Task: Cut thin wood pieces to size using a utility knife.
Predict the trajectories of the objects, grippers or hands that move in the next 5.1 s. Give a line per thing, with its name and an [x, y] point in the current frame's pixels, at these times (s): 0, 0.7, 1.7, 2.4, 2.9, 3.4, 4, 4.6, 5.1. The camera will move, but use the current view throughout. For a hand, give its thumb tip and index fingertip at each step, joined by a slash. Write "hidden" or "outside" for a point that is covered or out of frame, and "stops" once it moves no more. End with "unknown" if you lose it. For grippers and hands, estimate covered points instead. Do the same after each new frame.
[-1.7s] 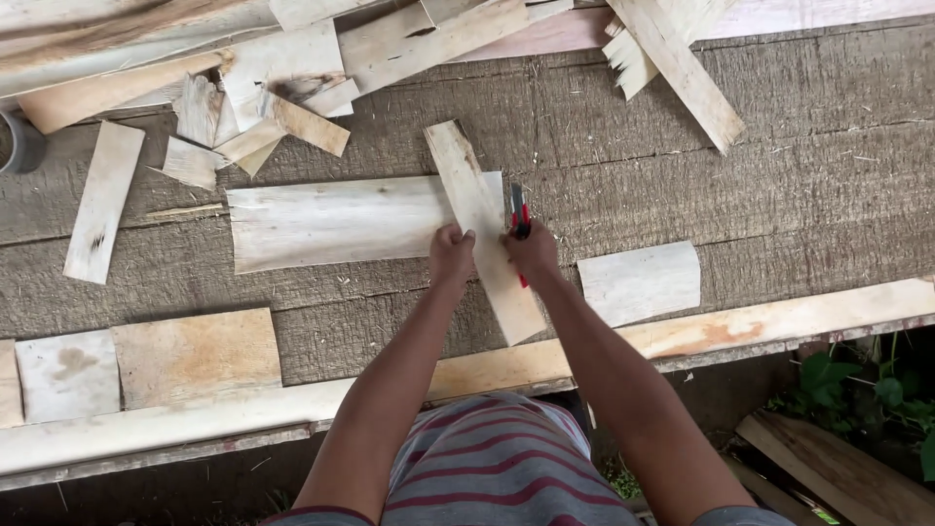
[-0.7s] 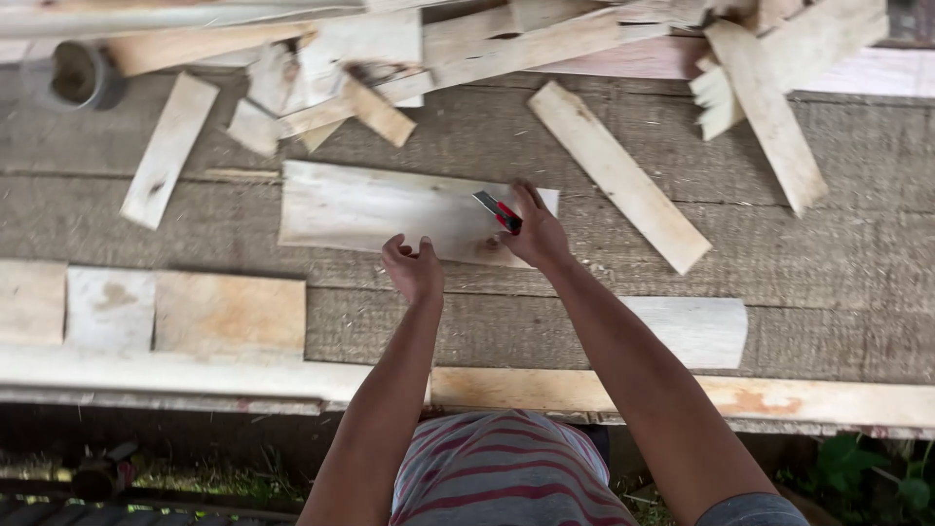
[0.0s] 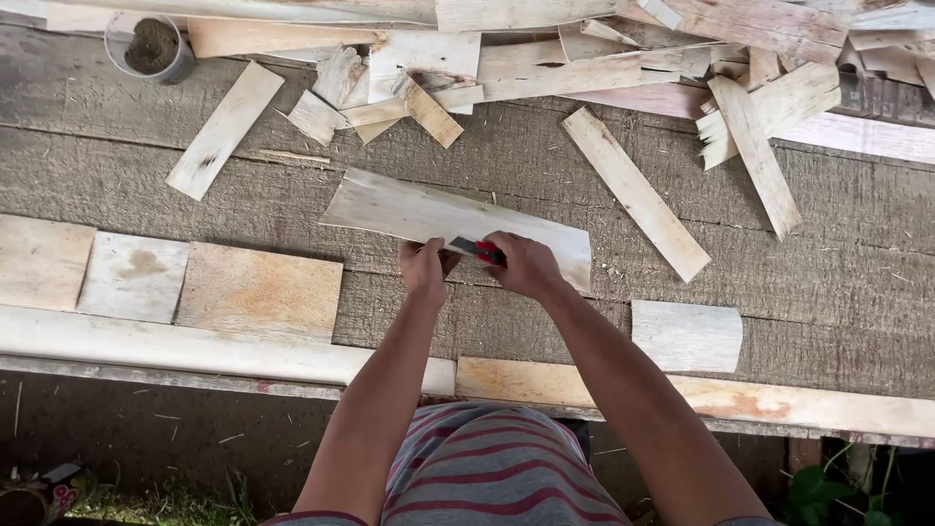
red utility knife: [479, 251] [536, 224] [533, 251] [545, 248] [619, 259] [640, 275] [626, 259] [606, 253] [596, 258]
wide veneer sheet with a knot: [457, 226] [494, 241] [487, 246] [487, 244] [488, 243] [486, 219] [491, 227] stops
left hand: [441, 236]/[430, 239] [391, 246]/[355, 231] [444, 243]/[428, 209] [446, 247]/[430, 205] [373, 210]/[358, 205] [369, 214]/[367, 222] [409, 255]/[415, 253] [445, 266]/[435, 229] [447, 270]/[437, 224]
right hand: [487, 272]/[487, 244] [546, 245]/[543, 222] [548, 275]/[546, 229] [555, 275]/[549, 234] [601, 259]/[620, 246] [625, 255]/[638, 254] [606, 244]/[623, 238] [586, 243]/[599, 237] [577, 251]/[588, 243]

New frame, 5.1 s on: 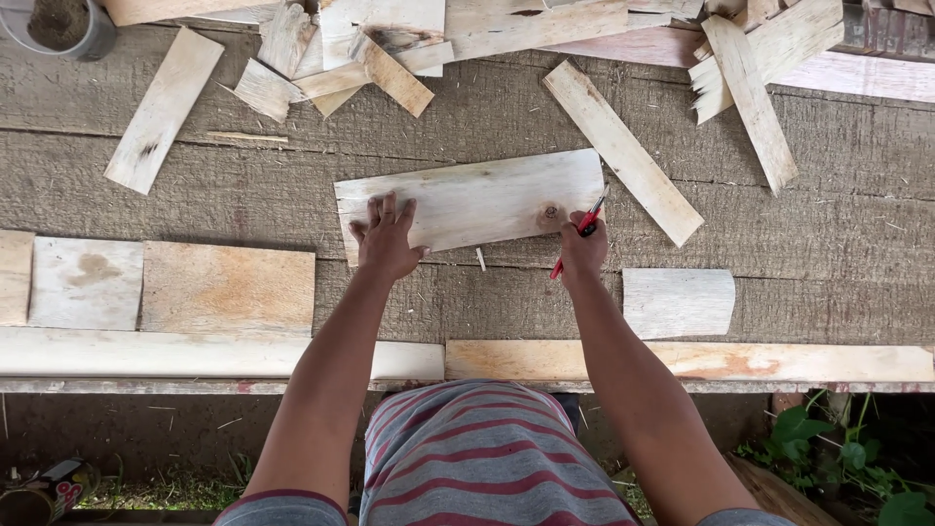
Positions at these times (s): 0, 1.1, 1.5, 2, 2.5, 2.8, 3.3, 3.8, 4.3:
red utility knife: [584, 228] [570, 184] [549, 188] [605, 251] [612, 268] [608, 275] [614, 295] [604, 318] [597, 325]
wide veneer sheet with a knot: [470, 205] [483, 212] [472, 242] [470, 231] [492, 251] [492, 252] [478, 268] [466, 290] [458, 296]
left hand: [428, 251]/[414, 202] [422, 208]/[416, 205] [417, 213]/[425, 205] [352, 237]/[332, 213] [320, 242]/[337, 243] [340, 249]/[349, 245] [313, 252]/[336, 256] [289, 271]/[315, 274] [272, 279]/[305, 279]
right hand: [564, 222]/[575, 213] [545, 181]/[559, 179] [534, 204]/[549, 194] [588, 262]/[601, 254] [593, 281]/[616, 263] [591, 289]/[618, 265] [601, 300]/[607, 297] [586, 320]/[593, 319] [581, 330]/[587, 328]

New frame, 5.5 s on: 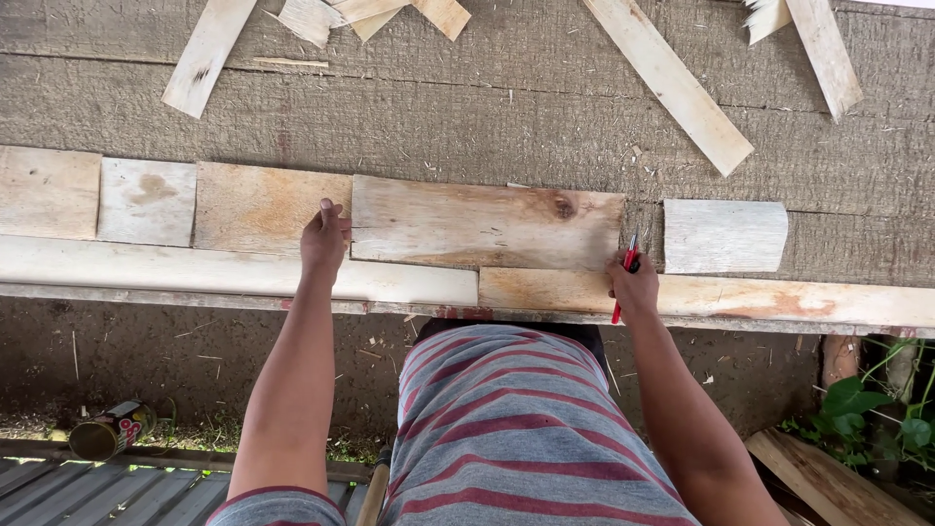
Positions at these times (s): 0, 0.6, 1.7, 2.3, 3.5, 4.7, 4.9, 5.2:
red utility knife: [628, 264] [630, 264] [626, 270] [625, 251] [720, 257] [731, 254] stops
short white veneer piece: [725, 237] [725, 237] [725, 237] [725, 237] [720, 238] [692, 237] stops
left hand: [326, 200]/[342, 210] [360, 219]/[351, 211] [493, 241]/[486, 194] [490, 246]/[486, 194] [604, 234]/[608, 222] [619, 210]/[617, 224] stops
right hand: [608, 263]/[617, 259] [609, 262]/[619, 259] [607, 268]/[617, 266] [603, 270]/[626, 259] [705, 262]/[726, 245] [718, 260]/[723, 251] stops

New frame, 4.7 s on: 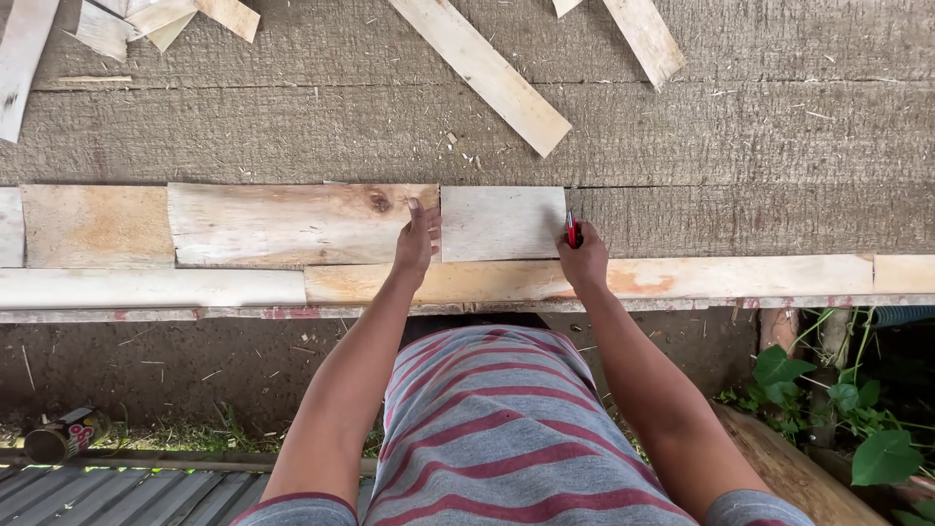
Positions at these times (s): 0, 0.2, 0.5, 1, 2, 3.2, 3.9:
red utility knife: [573, 234] [572, 234] [573, 233] [575, 236] [536, 242] [458, 264] [508, 249]
left hand: [409, 201]/[436, 212] [412, 203]/[437, 215] [414, 203]/[437, 212] [418, 203]/[439, 213] [417, 269]/[412, 213] [403, 261]/[406, 219] [413, 255]/[417, 202]
right hand: [557, 242]/[568, 231] [557, 243]/[568, 233] [557, 242]/[568, 230] [557, 243]/[568, 231] [518, 254]/[536, 234] [449, 270]/[464, 262] [489, 246]/[533, 228]

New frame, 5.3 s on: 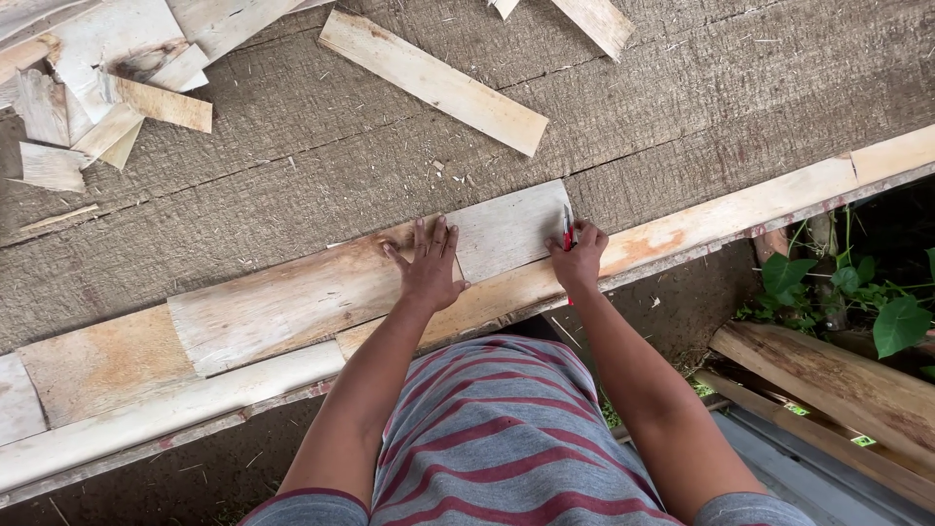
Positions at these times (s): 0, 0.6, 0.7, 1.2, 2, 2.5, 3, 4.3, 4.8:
red utility knife: [567, 240] [567, 237] [566, 236] [564, 235] [538, 233] [537, 221] [546, 225] [276, 85] [221, 23]
short white veneer piece: [510, 231] [510, 231] [510, 231] [508, 231] [510, 229] [512, 227] [522, 232] [431, 221] hidden
bunch of veneer scraps and strips: [131, 51] [131, 51] [131, 51] [131, 51] [131, 51] [131, 51] [131, 51] [78, 25] outside
left hand: [467, 284]/[454, 231] [467, 284]/[454, 230] [467, 284]/[454, 230] [467, 284]/[453, 229] [484, 276]/[472, 232] [484, 276]/[471, 232] [492, 276]/[479, 232] [118, 111]/[147, 129] [106, 44]/[111, 60]
right hand: [545, 245]/[575, 228] [546, 246]/[575, 227] [547, 245]/[575, 227] [547, 244]/[574, 226] [534, 240]/[546, 205] [533, 240]/[542, 206] [541, 235]/[552, 201] [239, 52]/[254, 62] outside

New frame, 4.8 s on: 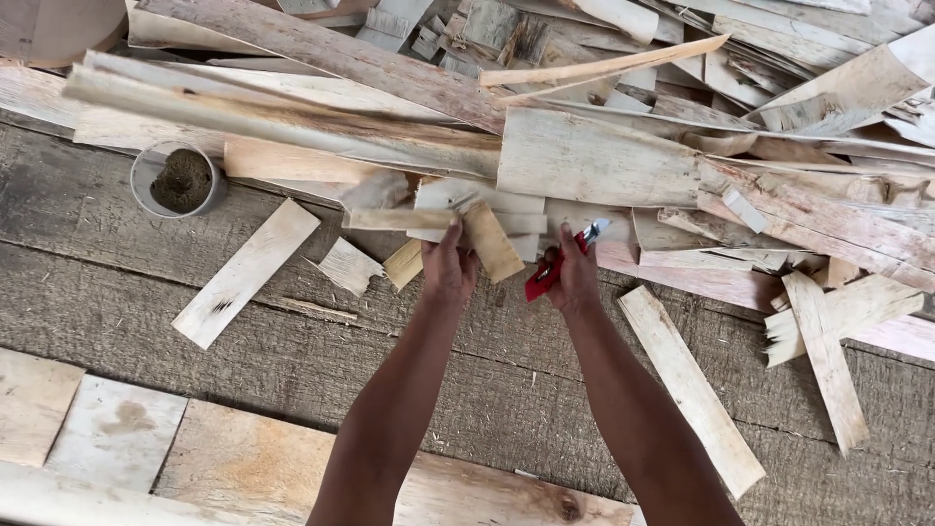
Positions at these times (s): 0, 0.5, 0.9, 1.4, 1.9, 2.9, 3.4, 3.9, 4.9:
red utility knife: [562, 260] [610, 159] [618, 156] [663, 224] [705, 156] [724, 127] [718, 131] [698, 168] [654, 191]
bunch of veneer scraps and strips: [475, 183] [532, 82] [559, 46] [573, 56] [584, 34] [657, 0] outside stops
long pale veneer strip: hidden [343, 32] [343, 32] [343, 32] [343, 32] [343, 32] [450, 8] [429, 30] [422, 68]
left hand: [460, 215]/[441, 212] [492, 97]/[476, 101] [507, 176]/[501, 117] [519, 201]/[533, 153] [529, 201]/[532, 165] [517, 93]/[497, 83] [525, 21]/[526, 9] [501, 44]/[487, 68] [545, 127]/[551, 127]
right hand: [561, 224]/[569, 237] [603, 119]/[613, 134] [607, 111]/[606, 129] [670, 187]/[671, 196] [713, 121]/[716, 123] [723, 94]/[747, 83] [719, 94]/[734, 81] [690, 133]/[704, 137] [635, 162]/[648, 157]

